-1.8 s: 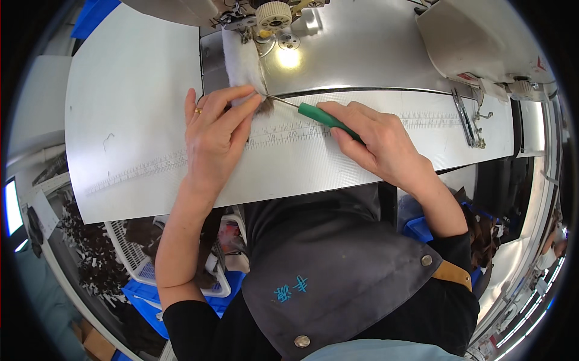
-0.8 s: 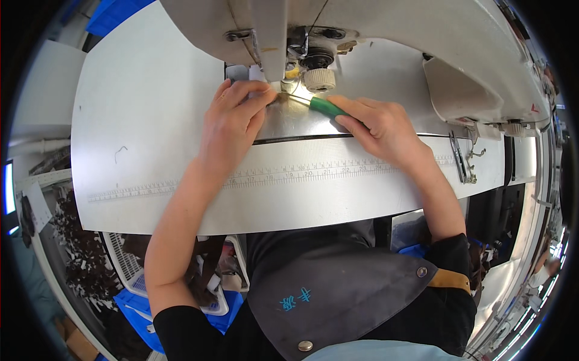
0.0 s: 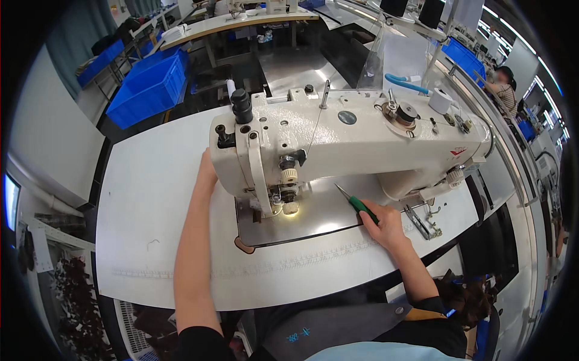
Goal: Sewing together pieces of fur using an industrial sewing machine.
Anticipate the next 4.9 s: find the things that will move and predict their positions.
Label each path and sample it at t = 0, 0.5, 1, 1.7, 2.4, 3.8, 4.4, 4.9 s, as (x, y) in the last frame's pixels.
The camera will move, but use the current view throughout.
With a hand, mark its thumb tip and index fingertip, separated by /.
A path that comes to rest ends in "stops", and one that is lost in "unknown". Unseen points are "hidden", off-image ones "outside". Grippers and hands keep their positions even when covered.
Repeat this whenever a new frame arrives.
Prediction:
green-handled awl: (356, 204) (363, 194) (368, 179) (371, 173) hidden (360, 197) stops
sewn white-backed fur strip: (215, 156) (192, 132) (133, 349) outside outside hidden hidden hidden
brown fur piece with white backing and ribbon: hidden hidden (171, 330) (178, 301) (313, 249) (389, 228) (310, 270) (313, 278)
left hand: (230, 151)/(234, 152) (186, 129)/(194, 122) (128, 359)/(131, 346) (155, 305)/(150, 298) (381, 300)/(364, 279) (349, 319)/(357, 297) (302, 268)/(310, 265) (276, 255)/(298, 269)
right hand: (363, 212)/(362, 201) (370, 202)/(368, 191) (375, 187)/(372, 177) (378, 182)/(378, 170) (378, 220)/(378, 230) (414, 221)/(407, 218) (334, 280)/(335, 265) (304, 309)/(294, 299)

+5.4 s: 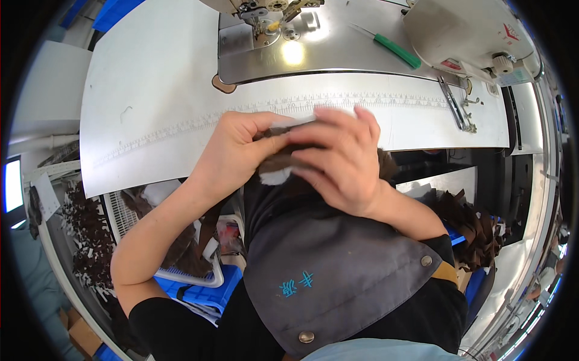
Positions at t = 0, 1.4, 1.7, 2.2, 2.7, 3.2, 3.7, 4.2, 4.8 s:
brown fur piece with white backing and ribbon: (294, 161) (303, 175) (302, 176) (303, 171) (298, 167) (228, 143) (257, 122) (256, 119) (249, 117)
left hand: (285, 143)/(298, 130) (286, 171)/(286, 154) (285, 171)/(281, 158) (283, 166)/(274, 151) (272, 154)/(259, 123) (222, 77)/(234, 60) (260, 53)/(264, 43) (243, 69)/(256, 49) (238, 61)/(250, 41)
right hand: (302, 168)/(301, 153) (307, 171)/(315, 163) (306, 172)/(315, 165) (306, 169)/(316, 162) (300, 156)/(293, 133) (246, 111)/(226, 94) (279, 78)/(272, 68) (280, 73)/(274, 64) (273, 64)/(267, 58)

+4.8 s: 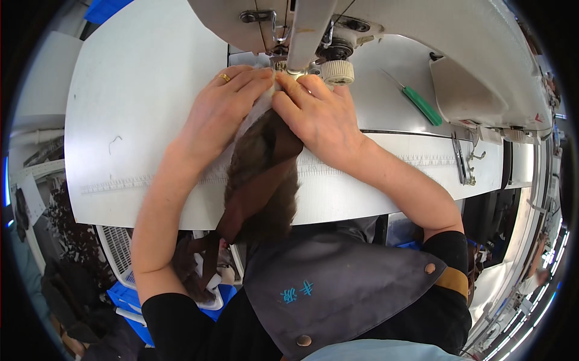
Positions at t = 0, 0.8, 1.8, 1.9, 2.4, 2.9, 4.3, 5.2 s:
green-handled awl: (413, 97) (413, 97) (413, 97) (413, 97) (413, 97) (413, 97) (413, 97) (336, 140)
brown fur piece with white backing and ribbon: (262, 171) (261, 167) (263, 168) (268, 173) (282, 203) (275, 222) (277, 218) (279, 184)
left hand: (250, 100)/(267, 77) (254, 84)/(268, 72) (253, 150)/(262, 143) (261, 180)/(269, 175) (286, 232)/(287, 220) (277, 261)/(287, 251) (262, 138)/(258, 106) (268, 146)/(275, 115)
right hand: (291, 109)/(286, 102) (294, 103)/(292, 99) (295, 135)/(279, 125) (282, 136)/(266, 135) (295, 300)/(283, 306) (270, 104)/(277, 114) (276, 233)/(261, 231) (341, 167)/(352, 151)

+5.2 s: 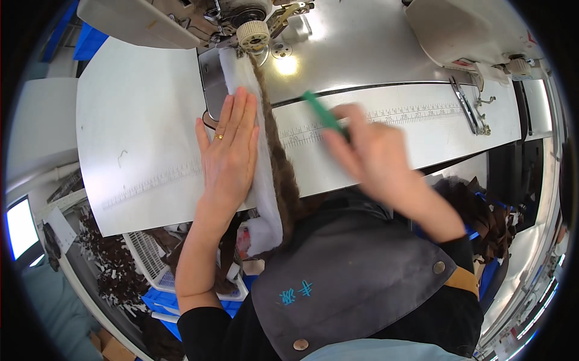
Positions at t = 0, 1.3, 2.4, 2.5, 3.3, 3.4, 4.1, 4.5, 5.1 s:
green-handled awl: (317, 106) (273, 105) (298, 134) (297, 127) (271, 109) (275, 123) (304, 117) (310, 131) (320, 207)
brown fur piece with white backing and ribbon: (270, 162) hidden (272, 163) (272, 165) (272, 168) (272, 168) (267, 151) stops
right hand: (328, 133)/(336, 114) (289, 130)/(285, 99) (311, 161)/(298, 126) (311, 162)/(307, 123) (292, 140)/(283, 108) (296, 152)/(283, 119) (326, 138)/(318, 116) (349, 147)/(328, 121) (345, 221)/(328, 197)

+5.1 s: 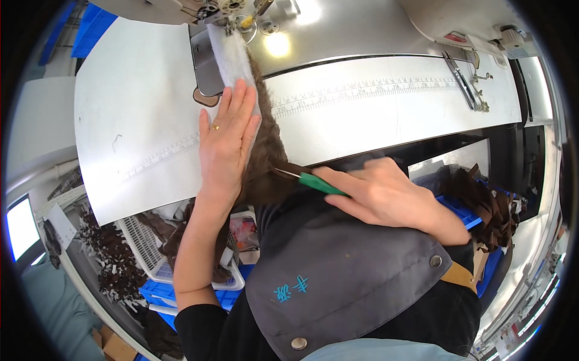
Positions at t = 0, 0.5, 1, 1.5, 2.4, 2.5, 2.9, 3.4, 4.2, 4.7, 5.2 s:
green-handled awl: (311, 181) (265, 100) (282, 86) (282, 127) (301, 132) (307, 158) (280, 233) (249, 88) (304, 133) (304, 107) (262, 97)
brown fur piece with white backing and ribbon: (258, 126) (257, 124) (260, 121) (263, 118) (254, 123) (256, 127) (253, 128) (239, 137) (257, 128) stops
right hand: (339, 197)/(320, 171) (284, 124)/(278, 92) (295, 107)/(290, 78) (304, 149)/(285, 114) (310, 140)/(315, 117) (310, 156)/(313, 141) (279, 229)/(289, 214) (236, 120)/(242, 126) (297, 147)/(289, 153) (312, 130)/(308, 94) (277, 116)/(272, 82)

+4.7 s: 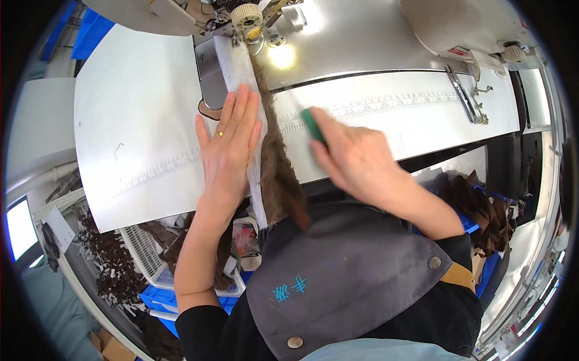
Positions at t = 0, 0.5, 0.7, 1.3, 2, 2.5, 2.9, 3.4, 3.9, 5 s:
green-handled awl: (310, 121) (269, 110) (286, 144) (271, 102) (277, 115) (273, 98) (313, 144) (288, 135) (283, 109) (248, 180)
brown fur piece with white backing and ribbon: (265, 140) (264, 138) (265, 140) (268, 138) (260, 116) (255, 116) (256, 107) (257, 106) (256, 91) (252, 85)
left hand: (255, 127)/(253, 94) (256, 127)/(255, 94) (254, 127)/(254, 95) (256, 126)/(256, 94) (249, 95)/(250, 71) (248, 86)/(245, 62) (253, 120)/(251, 93) (251, 118)/(249, 92) (249, 91)/(247, 67) (259, 106)/(258, 84)
right hand: (318, 144)/(315, 108) (284, 129)/(279, 95) (314, 158)/(291, 125) (290, 114)/(288, 97) (305, 128)/(283, 100) (280, 123)/(276, 89) (327, 159)/(309, 127) (299, 141)/(293, 123) (302, 116)/(298, 101) (269, 171)/(272, 167)

